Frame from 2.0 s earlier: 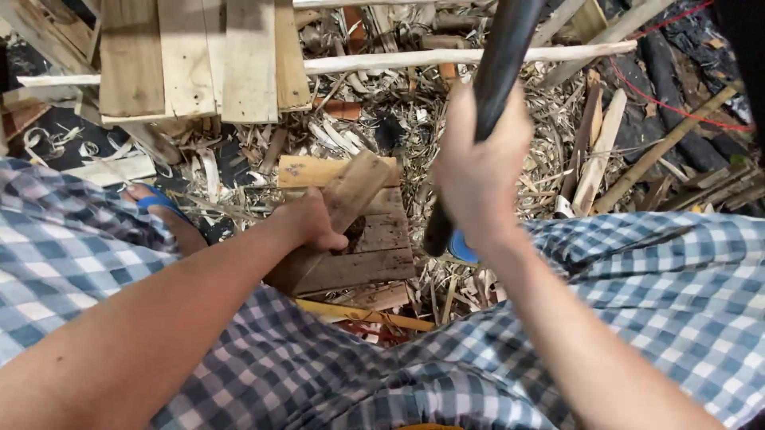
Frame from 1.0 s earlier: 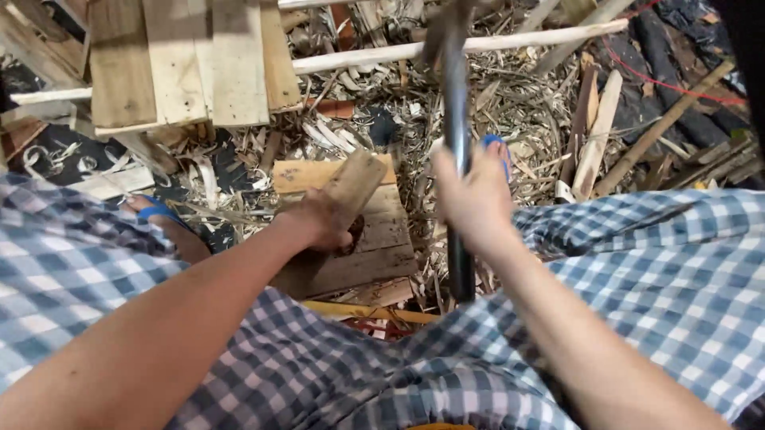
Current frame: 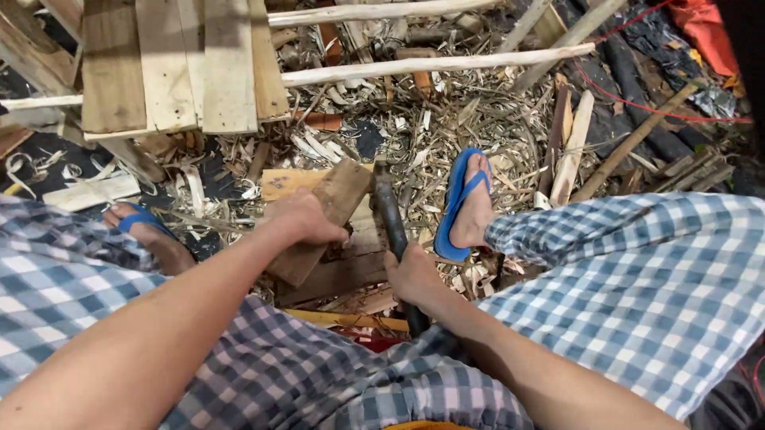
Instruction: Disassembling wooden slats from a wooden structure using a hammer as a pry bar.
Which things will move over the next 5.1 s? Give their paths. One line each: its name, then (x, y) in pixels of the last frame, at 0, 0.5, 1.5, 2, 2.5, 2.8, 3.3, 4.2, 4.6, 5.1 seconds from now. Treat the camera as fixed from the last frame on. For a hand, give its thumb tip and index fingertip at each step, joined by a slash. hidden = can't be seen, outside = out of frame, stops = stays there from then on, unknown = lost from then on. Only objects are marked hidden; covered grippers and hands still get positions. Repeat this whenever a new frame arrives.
claw hammer with black handle: (396, 236) (401, 240) (400, 245) (405, 233) (413, 231) (470, 151) (473, 134) (447, 127) (466, 117) (471, 117)
nailed-together wooden slats: (323, 219) (322, 221) (315, 218) (315, 204) (332, 177) (325, 155) (346, 133) (339, 132) (345, 131) (360, 133)
left hand: (353, 237)/(306, 205) (339, 243)/(299, 213) (326, 250)/(291, 209) (320, 182)/(331, 207) (336, 161)/(361, 184) (326, 136)/(346, 166) (345, 137)/(357, 153) (330, 111)/(354, 138) (340, 105)/(373, 129) (354, 113)/(382, 146)
right hand: (393, 253)/(399, 269) (392, 252)/(399, 268) (383, 253)/(393, 266) (394, 248)/(395, 258) (403, 235)/(402, 254) (451, 145)/(450, 165) (447, 130)/(452, 151) (413, 132)/(409, 145) (447, 101)/(429, 119) (444, 121)/(430, 132)

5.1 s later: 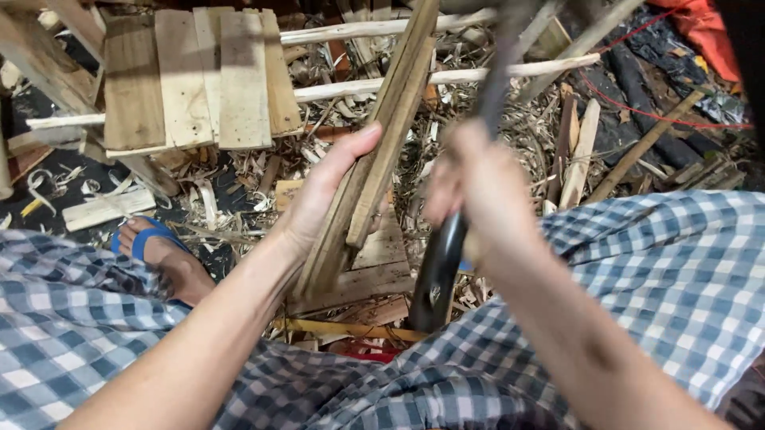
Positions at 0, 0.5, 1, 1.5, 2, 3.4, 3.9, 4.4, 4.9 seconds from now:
claw hammer with black handle: (480, 131) (483, 133) (500, 150) (472, 174) (461, 185) (443, 201) (456, 205) (467, 193) (476, 191)
nailed-together wooden slats: (372, 149) (372, 149) (376, 161) (371, 162) (359, 161) (340, 152) (342, 169) (342, 170) (347, 167)
left hand: (366, 131)/(393, 161) (368, 129)/(394, 156) (381, 129)/(394, 139) (391, 129)/(376, 120) (367, 124)/(375, 135) (331, 97)/(364, 141) (330, 104)/(368, 142) (329, 139)/(339, 154) (320, 139)/(349, 150)
right hand: (454, 136)/(440, 146) (458, 136)/(448, 150) (475, 148)/(485, 162) (446, 172)/(461, 182) (432, 184)/(449, 192) (412, 192)/(426, 204) (428, 194)/(445, 195) (437, 189)/(446, 202) (456, 196)/(464, 223)

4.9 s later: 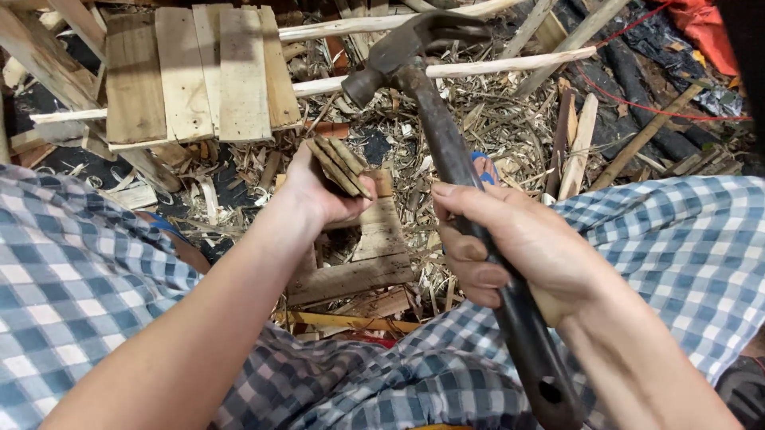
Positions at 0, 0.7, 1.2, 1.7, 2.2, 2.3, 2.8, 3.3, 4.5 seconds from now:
claw hammer with black handle: (464, 185) (447, 187) (412, 189) (396, 196) (410, 195) (407, 193) (378, 177) (393, 173) (415, 182)
nailed-together wooden slats: (338, 166) (320, 165) (322, 163) (303, 164) (319, 159) (316, 157) (318, 149) (323, 159) (301, 185)
left hand: (310, 139)/(340, 149) (323, 133)/(342, 158) (329, 137)/(340, 163) (292, 97)/(320, 141) (313, 93)/(307, 130) (308, 83)/(301, 121) (294, 84)/(302, 126) (303, 97)/(309, 123) (314, 105)/(310, 88)
right hand: (444, 191)/(452, 217) (478, 186)/(491, 203) (437, 189)/(440, 211) (387, 195)/(369, 201) (393, 180)/(384, 185) (386, 180)/(369, 177) (352, 181)/(349, 176) (378, 184)/(379, 187) (398, 172)/(391, 188)

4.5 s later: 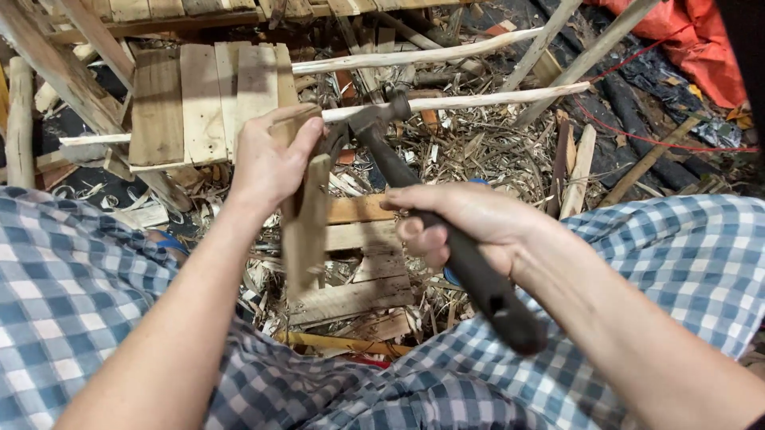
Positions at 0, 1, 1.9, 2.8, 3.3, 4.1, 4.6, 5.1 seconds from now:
claw hammer with black handle: (416, 201) (464, 220) (370, 197) (422, 161) (400, 191) (427, 202) (449, 215) (431, 233)
nailed-together wooden slats: (306, 203) (289, 194) (308, 191) (307, 191) (336, 171) (354, 192) (377, 198) (350, 198)
left hand: (320, 127)/(317, 111) (316, 102)/(317, 85) (229, 60)/(254, 88) (302, 74)/(295, 105) (341, 50)/(337, 79) (384, 87)/(363, 125) (391, 247)/(361, 208) (337, 238)/(319, 213)
right hand: (399, 191)/(392, 206) (464, 239)/(450, 237) (359, 234)/(357, 215) (413, 200)/(416, 187) (386, 221)/(383, 204) (407, 214)/(416, 218) (428, 223)/(430, 223) (411, 230)/(418, 235)

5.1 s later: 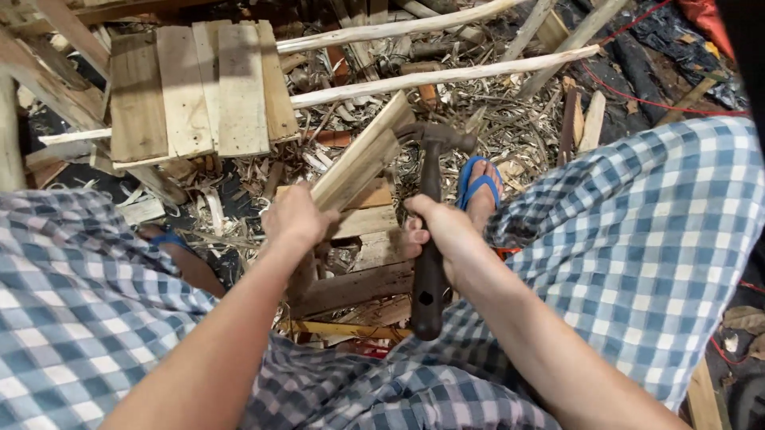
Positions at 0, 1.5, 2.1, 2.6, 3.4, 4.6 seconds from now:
claw hammer with black handle: (429, 209) (385, 245) (384, 246) (383, 245) (424, 223) (426, 194)
nailed-together wooden slats: (347, 177) (318, 203) (318, 200) (321, 187) (361, 150) (353, 154)
left hand: (334, 218)/(316, 194) (311, 244)/(290, 207) (311, 241)/(289, 201) (321, 231)/(290, 198) (361, 197)/(325, 168) (379, 192)/(365, 170)
right hand: (408, 207)/(416, 212) (359, 249)/(365, 257) (359, 249)/(361, 257) (358, 250)/(361, 253) (396, 237)/(395, 235) (401, 189)/(416, 203)

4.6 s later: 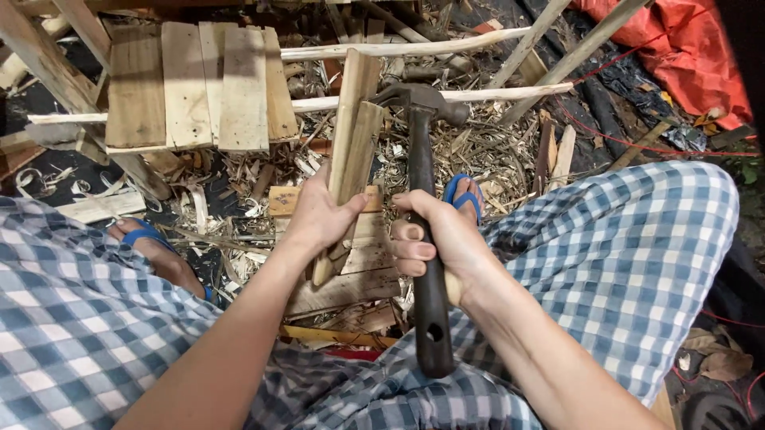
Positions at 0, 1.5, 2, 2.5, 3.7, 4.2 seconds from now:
claw hammer with black handle: (422, 203) (436, 197) (435, 169) (435, 165) (391, 232) (361, 278)
nailed-together wooden slats: (348, 161) (336, 130) (332, 156) (338, 159) (326, 213) (307, 253)
left hand: (372, 199)/(358, 177) (337, 128)/(331, 143) (328, 122)/(340, 153) (330, 122)/(351, 162) (329, 184)/(316, 210) (325, 228)/(289, 251)
right hand: (397, 197)/(412, 211) (417, 186)/(428, 205) (402, 188)/(409, 194) (419, 198)/(427, 204) (368, 238)/(374, 237) (331, 286)/(336, 287)

